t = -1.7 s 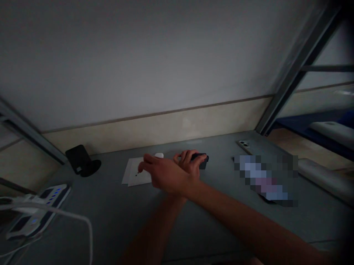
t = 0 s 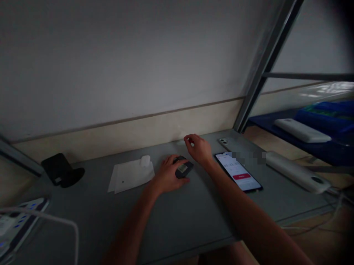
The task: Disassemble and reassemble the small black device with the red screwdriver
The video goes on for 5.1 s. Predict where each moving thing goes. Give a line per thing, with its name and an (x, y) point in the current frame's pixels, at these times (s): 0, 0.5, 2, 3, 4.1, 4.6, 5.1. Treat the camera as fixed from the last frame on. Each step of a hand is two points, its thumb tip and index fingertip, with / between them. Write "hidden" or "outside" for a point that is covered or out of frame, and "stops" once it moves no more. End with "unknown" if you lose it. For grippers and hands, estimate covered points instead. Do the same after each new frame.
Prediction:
small black device: (183, 168) (176, 158) (177, 159) (175, 160) (176, 162) (176, 161) (176, 157)
red screwdriver: hidden (183, 145) (179, 142) (175, 145) (176, 146) (176, 145) hidden
left hand: (188, 177)/(188, 161) (171, 153)/(173, 151) (182, 163)/(181, 153) (181, 163)/(180, 153) (184, 165)/(183, 156) (184, 165)/(183, 157) (171, 163)/(173, 153)
right hand: (186, 140)/(185, 140) (182, 144)/(180, 144) (176, 141)/(177, 141) (172, 147)/(167, 142) (170, 148)/(169, 146) (173, 147)/(170, 145) (129, 185)/(123, 185)

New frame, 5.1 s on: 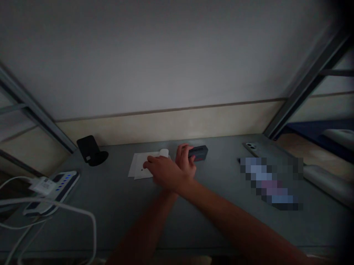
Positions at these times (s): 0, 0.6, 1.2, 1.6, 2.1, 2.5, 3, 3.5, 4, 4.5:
red screwdriver: hidden hidden hidden hidden hidden (207, 147) (210, 145) (211, 149) (214, 137) (212, 136)
left hand: (191, 159)/(195, 148) (189, 159)/(194, 149) (188, 153)/(191, 145) (192, 149)/(192, 145) (191, 149)/(192, 147) (194, 152)/(196, 150) (196, 153)/(197, 152) (201, 155)/(203, 154) stops
right hand: (150, 172)/(145, 171) (145, 171)/(143, 171) (179, 146)/(176, 146) (196, 143)/(195, 143) (199, 144)/(196, 140) (200, 153)/(195, 143) (201, 149)/(198, 143) (203, 151)/(199, 148) (219, 129)/(217, 130) (212, 133)/(212, 134)

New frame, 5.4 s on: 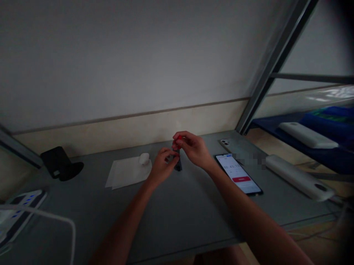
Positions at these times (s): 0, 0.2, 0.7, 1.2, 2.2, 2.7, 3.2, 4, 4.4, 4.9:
red screwdriver: (179, 141) (180, 140) (180, 141) (178, 143) (182, 143) (180, 143) (180, 142) (183, 143) (182, 145) (194, 139)
right hand: (177, 141)/(175, 139) (178, 141)/(176, 139) (177, 142)/(175, 140) (177, 144)/(171, 140) (175, 145)/(180, 141) (181, 142)/(177, 141) (178, 143)/(179, 140) (179, 142)/(181, 140) (179, 143)/(179, 141) (193, 131)/(191, 130)

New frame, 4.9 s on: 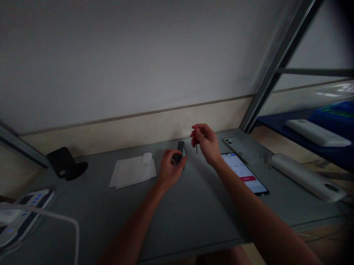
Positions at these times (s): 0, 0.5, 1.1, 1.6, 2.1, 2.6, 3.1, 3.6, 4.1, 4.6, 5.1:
small black device: (179, 153) (177, 157) (179, 161) (183, 167) (183, 169) (183, 170) stops
red screwdriver: (196, 138) (188, 147) (197, 138) (180, 141) (179, 142) (179, 143) (178, 143) (176, 145) (175, 146) (177, 144) (176, 143)
left hand: (184, 158)/(183, 155) (168, 154)/(169, 153) (168, 151)/(175, 156) (175, 158)/(179, 155) (176, 155)/(180, 149) (176, 156)/(181, 155) unknown
right hand: (196, 130)/(193, 129) (186, 148)/(183, 147) (200, 129)/(198, 130) (181, 138)/(181, 139) (179, 141)/(179, 140) (179, 141)/(179, 141) (178, 142)/(176, 141) (175, 146)/(172, 142) (174, 146)/(170, 146) (177, 142)/(172, 139) (176, 143)/(170, 139)

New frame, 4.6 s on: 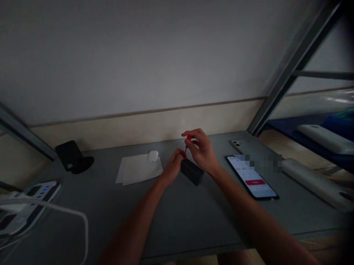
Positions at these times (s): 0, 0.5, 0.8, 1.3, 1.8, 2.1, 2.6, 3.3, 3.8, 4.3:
red screwdriver: (188, 143) (187, 142) (186, 142) (188, 143) (187, 144) (198, 136) (196, 138) (188, 142) (196, 140) (207, 146)
left hand: (184, 157)/(186, 158) (183, 156)/(186, 158) (184, 154)/(187, 154) (184, 156)/(185, 158) (185, 153)/(187, 154) (185, 155)/(186, 157) (184, 154)/(186, 155) (147, 158)/(146, 160) (165, 151)/(165, 148) (190, 168)/(187, 156)
right hand: (188, 141)/(183, 137) (186, 142)/(181, 137) (186, 142)/(181, 139) (188, 140)/(181, 137) (187, 142)/(181, 139) (201, 133)/(197, 132) (200, 134)/(195, 133) (190, 144)/(183, 140) (196, 137)/(192, 133) (206, 144)/(205, 139)

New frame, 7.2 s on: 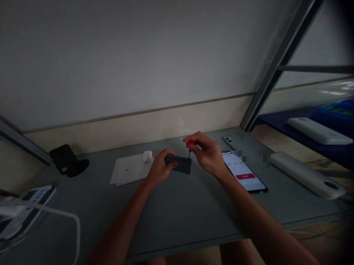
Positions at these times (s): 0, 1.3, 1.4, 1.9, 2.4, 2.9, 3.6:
left hand: (178, 164)/(174, 158) (178, 163)/(174, 158) (178, 163)/(174, 158) (179, 163)/(178, 158) (179, 162)/(180, 158) stops

